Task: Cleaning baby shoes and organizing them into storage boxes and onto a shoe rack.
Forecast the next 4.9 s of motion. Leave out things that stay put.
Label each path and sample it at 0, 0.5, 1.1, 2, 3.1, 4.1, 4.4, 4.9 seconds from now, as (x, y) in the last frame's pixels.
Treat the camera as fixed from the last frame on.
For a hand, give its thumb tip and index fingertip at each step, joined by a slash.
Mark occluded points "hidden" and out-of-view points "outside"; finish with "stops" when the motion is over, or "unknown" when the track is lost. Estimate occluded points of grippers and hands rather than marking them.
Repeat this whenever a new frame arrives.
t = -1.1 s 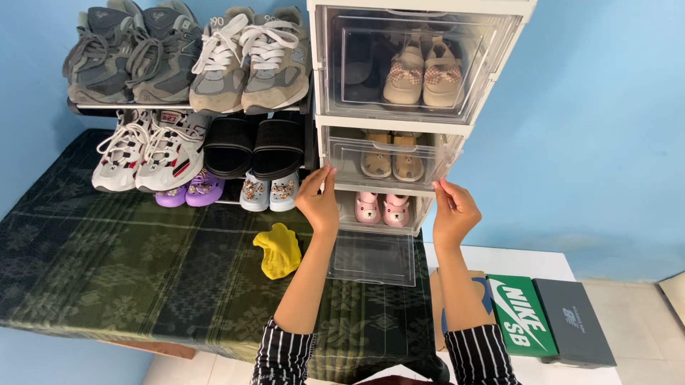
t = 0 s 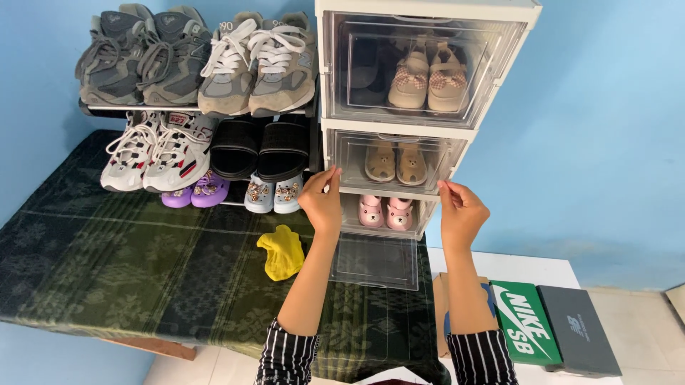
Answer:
clear plastic shoe box door: (374, 261) (374, 261) (374, 261) (374, 261) (375, 257) (379, 211) stops
left hand: (338, 172)/(333, 167) (337, 172)/(331, 168) (337, 169)/(324, 159) (335, 159)/(326, 138) (335, 242)/(322, 220) (333, 202)/(329, 199) (333, 201)/(329, 194) (335, 196)/(331, 192)
right hand: (441, 182)/(445, 183) (440, 182)/(444, 182) (440, 178)/(461, 172) (439, 170)/(456, 153) (415, 253)/(421, 241) (426, 209)/(430, 205) stops

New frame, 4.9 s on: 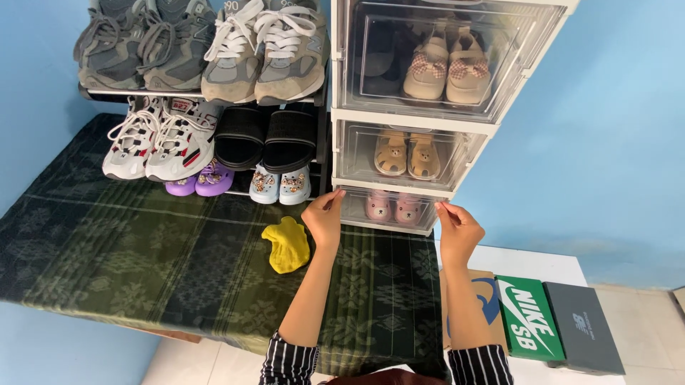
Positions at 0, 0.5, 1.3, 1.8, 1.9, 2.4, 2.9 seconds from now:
left hand: (342, 192)/(338, 188) (341, 192)/(336, 188) (339, 202)/(336, 197) (340, 201)/(337, 197) (339, 201)/(336, 196) (338, 205)/(335, 202) (339, 205)/(330, 190)

